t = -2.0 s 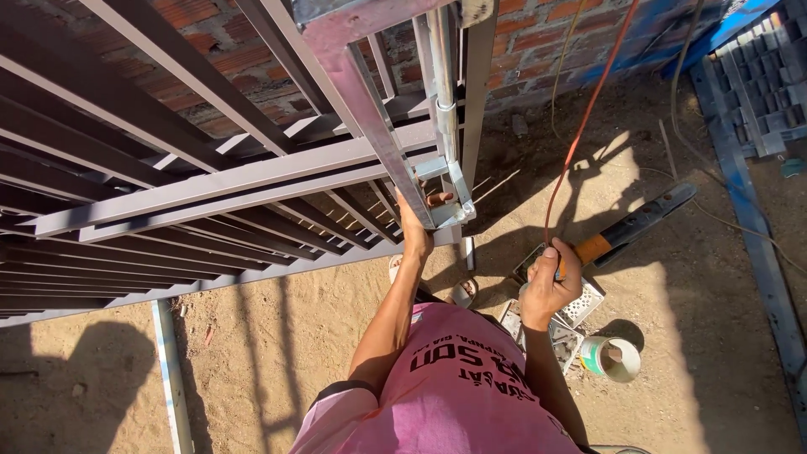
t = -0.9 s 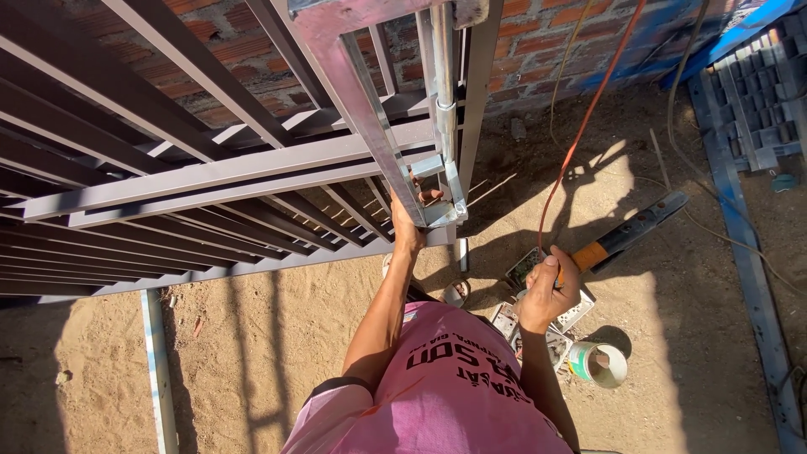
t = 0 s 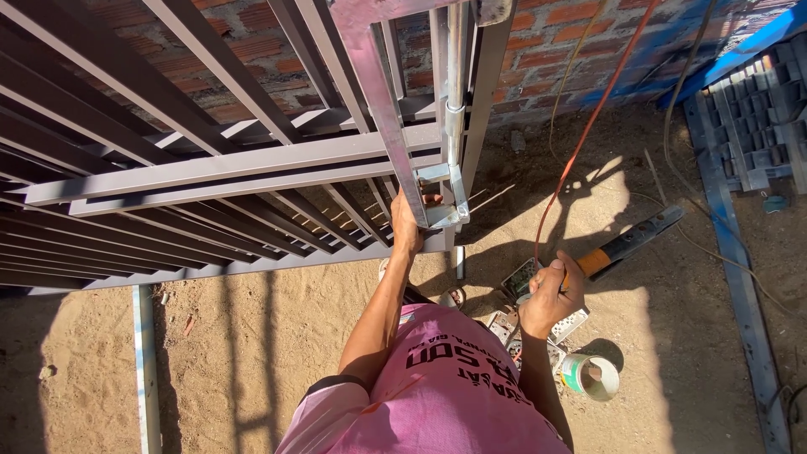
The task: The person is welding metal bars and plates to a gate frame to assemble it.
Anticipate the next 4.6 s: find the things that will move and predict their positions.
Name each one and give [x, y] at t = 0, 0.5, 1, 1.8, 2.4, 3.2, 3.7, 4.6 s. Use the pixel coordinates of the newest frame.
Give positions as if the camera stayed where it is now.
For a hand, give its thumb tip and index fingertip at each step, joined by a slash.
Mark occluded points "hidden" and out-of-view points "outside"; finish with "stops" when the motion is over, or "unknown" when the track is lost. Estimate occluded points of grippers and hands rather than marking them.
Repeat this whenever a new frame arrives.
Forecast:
welding electrode holder with orange handle: [620, 247] [624, 253] [617, 259] [585, 309] [606, 302] [606, 298] [621, 299] [619, 299]
galvanized steel swivel latch handle: [387, 116] [379, 116] [407, 121] [413, 126] [384, 122] [372, 128] [392, 129] [379, 121]
left hand: [400, 181]/[424, 186] [387, 181]/[414, 174] [420, 177]/[428, 178] stops
right hand: [558, 261]/[560, 253] [566, 264]/[567, 257] [583, 308]/[622, 284] [598, 373]/[621, 336] [604, 369]/[635, 331] [601, 362]/[633, 326] [611, 360]/[640, 325] [601, 355]/[627, 324]

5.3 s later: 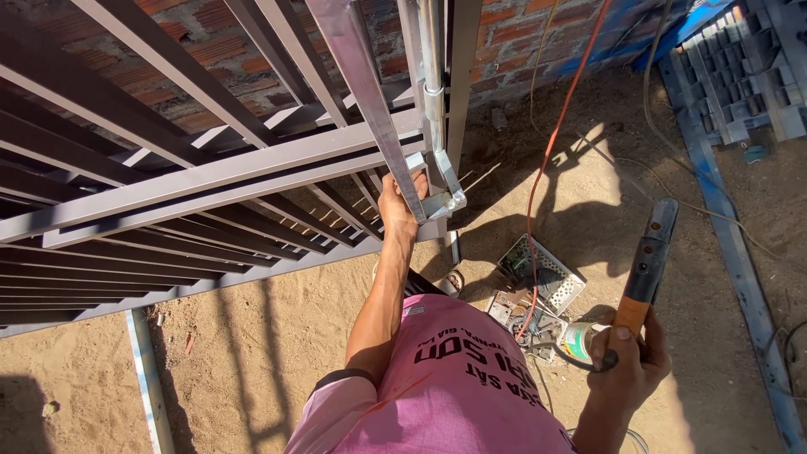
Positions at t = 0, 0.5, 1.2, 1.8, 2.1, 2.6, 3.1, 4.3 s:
welding electrode holder with orange handle: [644, 274] [609, 332] [512, 370] [524, 353] [543, 352] [565, 341] [579, 326] [581, 340]
short square steel tube piece: [414, 163] [405, 168] [400, 179] [388, 171] [372, 165] [370, 175] [386, 198] [373, 180]
galvanized steel swivel latch handle: [376, 111] [442, 103] [499, 120] [438, 91] [369, 56] [294, 23] [343, 92] [298, 30]
left hand: [390, 173]/[404, 170] [397, 170]/[403, 178] [381, 186]/[394, 194] [376, 183]/[395, 183] [362, 174]/[380, 167] [366, 182]/[383, 182] [382, 201]/[395, 218] [364, 188]/[381, 197]
right hand: [620, 329]/[638, 299] [569, 350]/[569, 336] [478, 371]/[484, 367] [480, 356]/[492, 350] [494, 355]/[504, 348] [521, 346]/[525, 338] [535, 336]/[540, 326] [538, 349]/[541, 338]

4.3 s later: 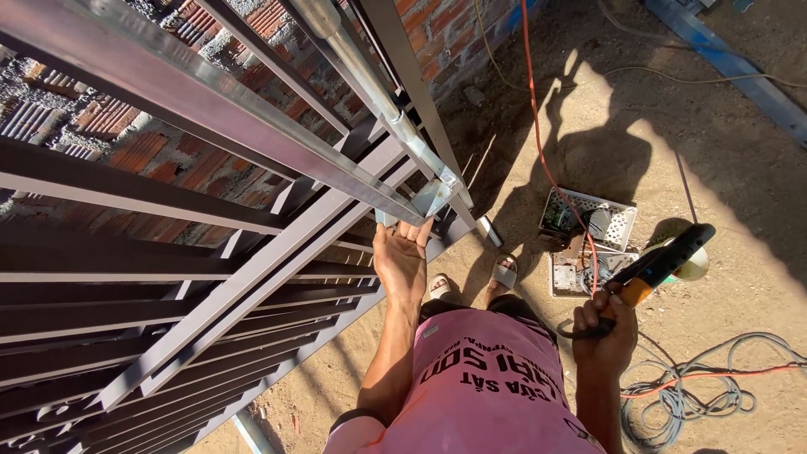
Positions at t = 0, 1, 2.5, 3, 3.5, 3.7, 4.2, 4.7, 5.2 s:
welding electrode holder with orange handle: [653, 274] [645, 286] [592, 311] [594, 296] [585, 280] [594, 280] [617, 272] [552, 209] [507, 208]
short square steel tube piece: [385, 217] [415, 188] [418, 182] [405, 194] [394, 180] [395, 182] [382, 176] [389, 174] [399, 177]
galvanized steel swivel latch handle: [265, 126] [348, 140] [489, 97] [415, 116] [347, 129] [336, 131] [270, 125] [267, 124] [423, 111]
left hand: [380, 228]/[399, 228] [408, 213]/[412, 211] [414, 193]/[422, 186] [402, 201]/[415, 196] [398, 199]/[406, 194] [408, 208]/[408, 190] [408, 205]/[399, 186] [403, 196]/[407, 177] [391, 192]/[406, 180]
right hand: [614, 300]/[612, 288] [604, 307]/[606, 298] [555, 328]/[567, 325] [556, 319]/[564, 309] [552, 307]/[552, 297] [560, 306]/[556, 306] [578, 300]/[579, 288] [500, 226]/[488, 214] [470, 220]/[465, 210]

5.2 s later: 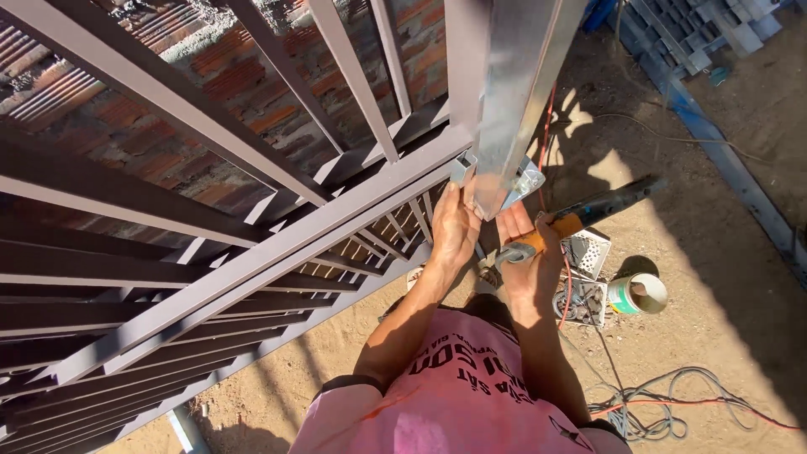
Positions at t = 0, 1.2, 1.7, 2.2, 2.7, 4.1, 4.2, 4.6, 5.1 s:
short square steel tube piece: [463, 170] [468, 166] [474, 168] [475, 164] [484, 159] [481, 158] stops
galvanized steel swivel latch handle: [514, 107] [615, 125] [618, 131] [617, 130] [619, 129] [644, 102] [657, 77] [650, 58] [645, 78]
left hand: [455, 183]/[466, 175] [456, 178]/[465, 169] [462, 176]/[467, 169] [460, 175]/[469, 168] [468, 172]/[479, 164] stops
right hand: [541, 222]/[536, 212] [556, 223]/[555, 223] [552, 227]/[551, 228] [551, 227]/[552, 228] [552, 226]/[553, 227] [548, 225]/[551, 227] [547, 222]/[550, 225] [541, 220]/[543, 224] [546, 222]/[549, 227]

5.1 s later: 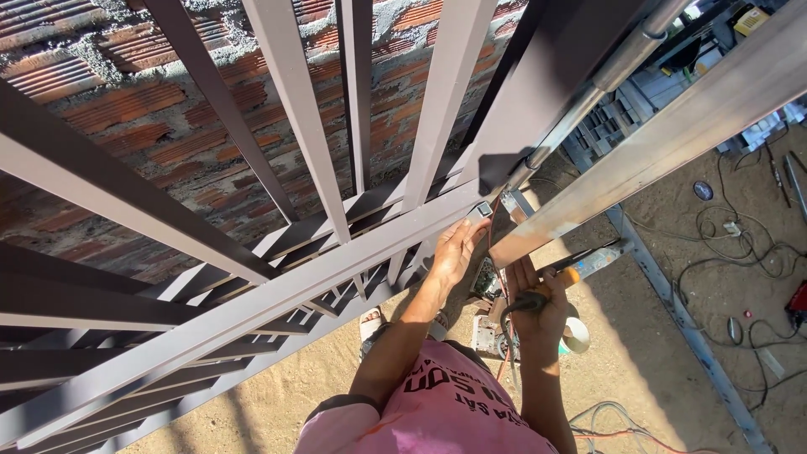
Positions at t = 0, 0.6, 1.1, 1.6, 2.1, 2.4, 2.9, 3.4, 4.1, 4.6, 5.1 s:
welding electrode holder with orange handle: [579, 270] [578, 269] [577, 269] [577, 270] [567, 271] [551, 273] [550, 273] [550, 271] [628, 247] [629, 232] [642, 240]
short square steel tube piece: [479, 212] [480, 211] [480, 212] [480, 212] [476, 216] [472, 225] [469, 228] [478, 224] [481, 237] [484, 246] [492, 242]
galvanized steel swivel latch handle: [630, 166] [627, 170] [627, 168] [627, 168] [620, 173] [603, 189] [595, 196] [593, 195] [475, 175] stops
left hand: [469, 221]/[475, 215] [470, 220]/[477, 214] [469, 220]/[477, 215] [470, 220]/[478, 215] [466, 226]/[474, 220] [462, 233]/[467, 228] [459, 236]/[464, 230] [469, 235]/[471, 229] [464, 226]/[469, 224] [481, 245]/[480, 242] [498, 237]/[490, 237]
right hand: [546, 274]/[547, 279] [544, 274]/[546, 277] [544, 275]/[546, 278] [544, 275]/[546, 280] [536, 276]/[534, 281] [525, 279]/[521, 282] [523, 279]/[520, 280] [523, 278]/[525, 278] [598, 260]/[594, 257] [611, 246]/[608, 246] [622, 255]/[622, 253]

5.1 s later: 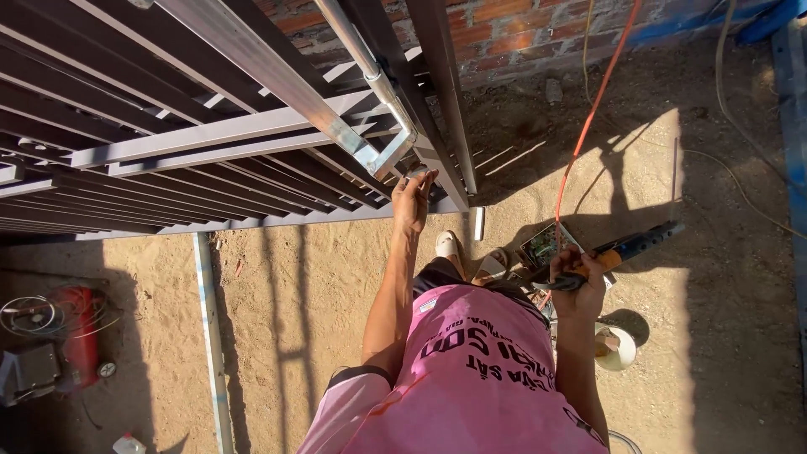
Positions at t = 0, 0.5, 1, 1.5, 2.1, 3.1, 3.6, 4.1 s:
welding electrode holder with orange handle: [622, 251] [641, 250] [649, 261] [644, 263] [644, 274] [645, 279] [634, 285] [524, 284]
short square steel tube piece: [416, 174] [406, 158] [406, 146] [410, 143] [413, 142] [412, 143] [415, 147] [404, 157]
left hand: [421, 171]/[419, 170] [420, 164]/[414, 173] [419, 168]/[407, 162] [419, 157]/[407, 156] [420, 153]/[412, 157] [412, 149]/[400, 149] [414, 149]/[401, 146] [394, 170]/[386, 179]
right hand: [582, 256]/[585, 255] [599, 256]/[599, 253] [606, 263]/[605, 260] [601, 267]/[602, 265] [603, 274]/[603, 273] [601, 277]/[603, 277] [582, 289]/[590, 289] [472, 292]/[482, 291]

